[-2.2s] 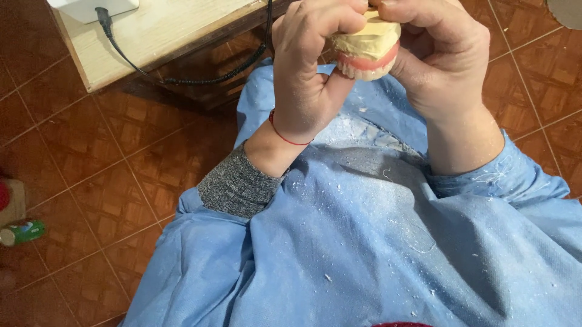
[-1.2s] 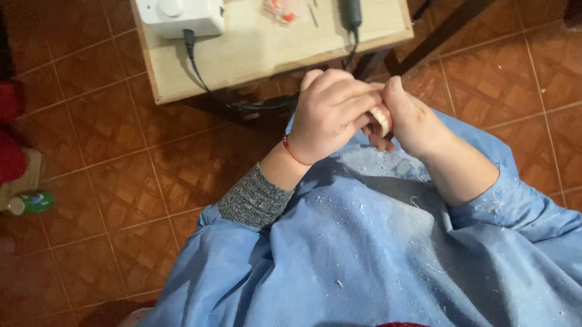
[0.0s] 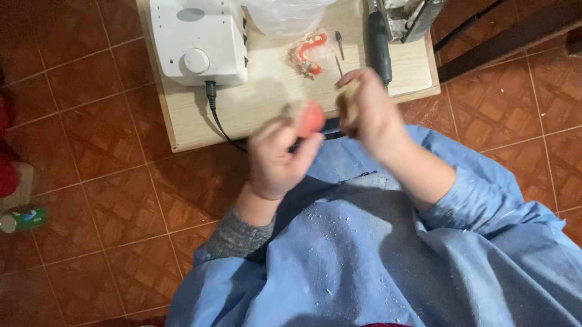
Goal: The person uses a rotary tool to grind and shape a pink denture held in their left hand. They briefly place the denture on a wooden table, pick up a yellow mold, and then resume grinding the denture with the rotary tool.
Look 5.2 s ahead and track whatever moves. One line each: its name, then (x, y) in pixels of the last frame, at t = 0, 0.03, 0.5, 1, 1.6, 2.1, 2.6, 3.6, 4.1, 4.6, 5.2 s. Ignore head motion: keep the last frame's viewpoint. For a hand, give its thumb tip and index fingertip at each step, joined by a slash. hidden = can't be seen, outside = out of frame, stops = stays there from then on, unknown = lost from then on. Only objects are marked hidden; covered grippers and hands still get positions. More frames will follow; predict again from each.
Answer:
pink upper denture: (308, 119) (299, 115) (259, 82) (269, 89) (267, 95) (262, 78) (289, 101) (321, 132) (341, 148) (341, 153) (339, 152)
yellow dental mold: (347, 103) (358, 95) hidden hidden hidden hidden hidden hidden hidden hidden hidden
corded rotary tool handpiece: (379, 44) (379, 44) (379, 44) (345, 53) (377, 95) (414, 139) (410, 148) (397, 153) (388, 157) (378, 155) (374, 144)
left hand: (319, 136)/(309, 131) (313, 134)/(301, 132) (263, 87)/(268, 77) (263, 89)/(264, 88) (232, 52)/(220, 20) (280, 74)/(236, 43) (300, 121)/(288, 63) (321, 171)/(338, 111) (351, 155)/(360, 116) (350, 162)/(365, 122) (356, 159)/(365, 123)
right hand: (370, 82)/(343, 84) (384, 72)/(349, 80) outside/(332, 0) (342, 24)/(350, 4) (381, 107)/(390, 79) (433, 116)/(421, 130) (417, 132)/(414, 134) (390, 152)/(384, 136) (353, 176)/(379, 156) (354, 176)/(363, 152) (352, 178)/(361, 143)

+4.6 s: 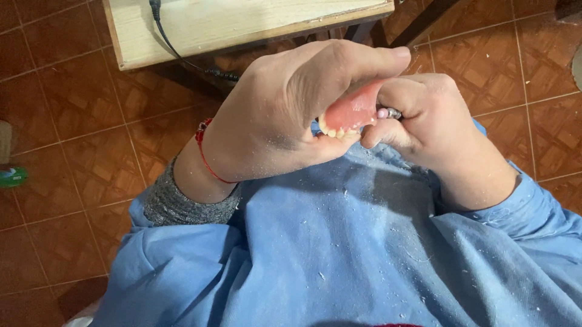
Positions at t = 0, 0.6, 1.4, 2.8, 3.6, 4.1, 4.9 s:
pink upper denture: (351, 111) (349, 109) (346, 101) (357, 95) (360, 98) (362, 97) (363, 112)
corded rotary tool handpiece: (395, 114) (389, 101) (387, 109) (428, 78) (398, 99) (399, 100) (429, 82)
left hand: (360, 123)/(387, 64) (368, 120)/(387, 66) (363, 119)/(378, 53) (332, 138)/(371, 63) (348, 121)/(370, 69) (351, 125)/(375, 74) (335, 117)/(382, 76)
right hand: (361, 142)/(370, 115) (358, 145)/(368, 104) (352, 134)/(359, 106) (372, 91)/(413, 89) (359, 116)/(389, 96) (362, 114)/(392, 96) (380, 92)/(411, 89)

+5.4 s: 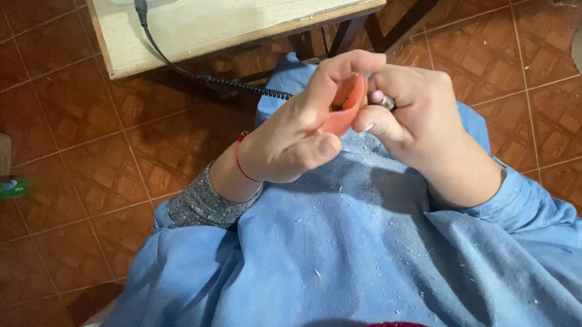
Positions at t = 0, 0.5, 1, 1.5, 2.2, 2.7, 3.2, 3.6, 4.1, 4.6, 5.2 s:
pink upper denture: (347, 106) (342, 110) (342, 111) (333, 101) (335, 94) (325, 91) (329, 106) (328, 109) (326, 109) stops
corded rotary tool handpiece: (387, 102) (373, 106) (385, 99) (398, 97) (420, 65) (389, 81) (377, 93) (379, 89) (376, 90) (371, 92) (366, 96)
left hand: (322, 141)/(356, 60) (329, 156)/(343, 72) (333, 156)/(349, 69) (288, 122)/(361, 56) (310, 100)/(358, 67) (338, 125)/(331, 45) (346, 140)/(347, 62) (345, 141)/(345, 69) (343, 139)/(346, 64) (340, 139)/(340, 66) (340, 140)/(338, 69)
right hand: (350, 122)/(374, 105) (347, 122)/(349, 104) (357, 112)/(357, 99) (366, 104)/(382, 104) (375, 80)/(405, 79) (370, 97)/(378, 82) (354, 115)/(366, 94) (353, 119)/(370, 91) (350, 119)/(367, 92) (349, 117)/(362, 95) (347, 118)/(355, 99)

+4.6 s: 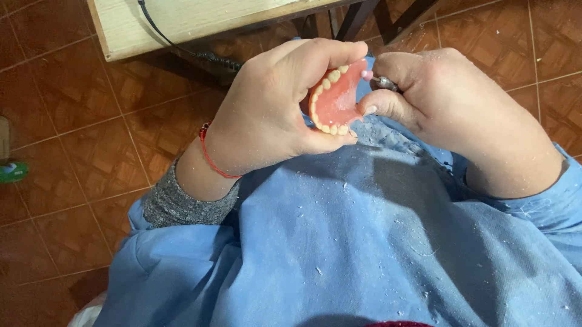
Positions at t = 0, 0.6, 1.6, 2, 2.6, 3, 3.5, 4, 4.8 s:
corded rotary tool handpiece: (385, 84) (380, 88) (374, 91) (373, 95) (368, 97) (387, 79) (374, 94) (382, 104) (381, 97)
left hand: (352, 134)/(357, 55) (351, 135)/(354, 58) (350, 135)/(354, 57) (349, 137)/(356, 55) (348, 134)/(356, 55) (348, 134)/(356, 56) (349, 135)/(360, 57) (346, 120)/(354, 52) (340, 102)/(365, 52)
right hand: (360, 111)/(374, 87) (358, 111)/(367, 91) (357, 111)/(361, 97) (355, 115)/(363, 99) (357, 112)/(372, 95) (357, 111)/(378, 78) (358, 112)/(370, 91) (367, 119)/(383, 98) (360, 115)/(376, 94)

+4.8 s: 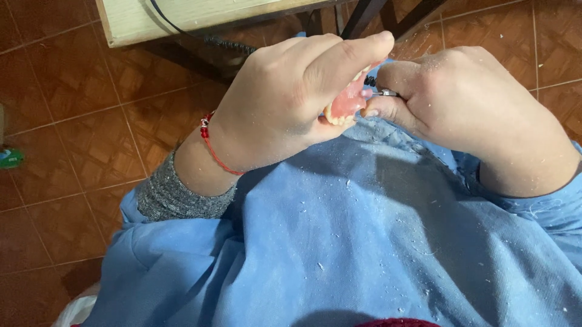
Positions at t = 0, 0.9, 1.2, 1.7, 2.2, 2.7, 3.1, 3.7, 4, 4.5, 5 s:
pink upper denture: (348, 100) (346, 99) (342, 101) (344, 101) (346, 84) (346, 87) (344, 84) (342, 88) stops
corded rotary tool handpiece: (388, 94) (388, 84) (386, 92) (388, 92) (399, 80) (394, 87) (393, 94) (392, 81) (390, 81) (387, 88) (389, 87)
left hand: (348, 98)/(377, 45) (343, 91)/(378, 40) (342, 94)/(375, 43) (342, 95)/(376, 43) (350, 100)/(362, 32) (357, 105)/(366, 39) (352, 98)/(362, 31) (348, 93)/(362, 32) (350, 94)/(366, 32) stops
right hand: (366, 111)/(383, 91) (360, 105)/(394, 75) (364, 105)/(402, 83) (364, 105)/(402, 79) (357, 131)/(389, 68) (352, 132)/(390, 79) (350, 125)/(400, 88) (348, 124)/(403, 80) (351, 120)/(401, 75) (350, 120)/(400, 73) (347, 118)/(391, 66)

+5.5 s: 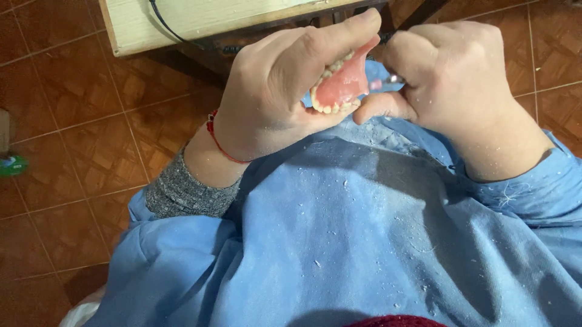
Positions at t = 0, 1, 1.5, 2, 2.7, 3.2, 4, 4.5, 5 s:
pink upper denture: (341, 84) (349, 88) (357, 106) (357, 103) (358, 100) (364, 89) (331, 62) (261, 16) (261, 16)
corded rotary tool handpiece: (396, 80) (436, 98) (399, 101) (401, 105) (404, 103) (414, 92) (406, 91) (441, 140) (426, 138)
left hand: (349, 96)/(361, 33) (337, 82)/(346, 63) (342, 105)/(354, 87) (344, 98)/(356, 83) (345, 94)/(356, 80) (350, 92)/(354, 75) (318, 55)/(326, 48) unknown
right hand: (351, 117)/(397, 65) (368, 120)/(385, 89) (377, 142)/(387, 98) (371, 131)/(389, 102) (373, 131)/(397, 97) (387, 92)/(402, 90) (382, 97)/(373, 94) (433, 112)/(432, 120) (410, 143)/(409, 150)

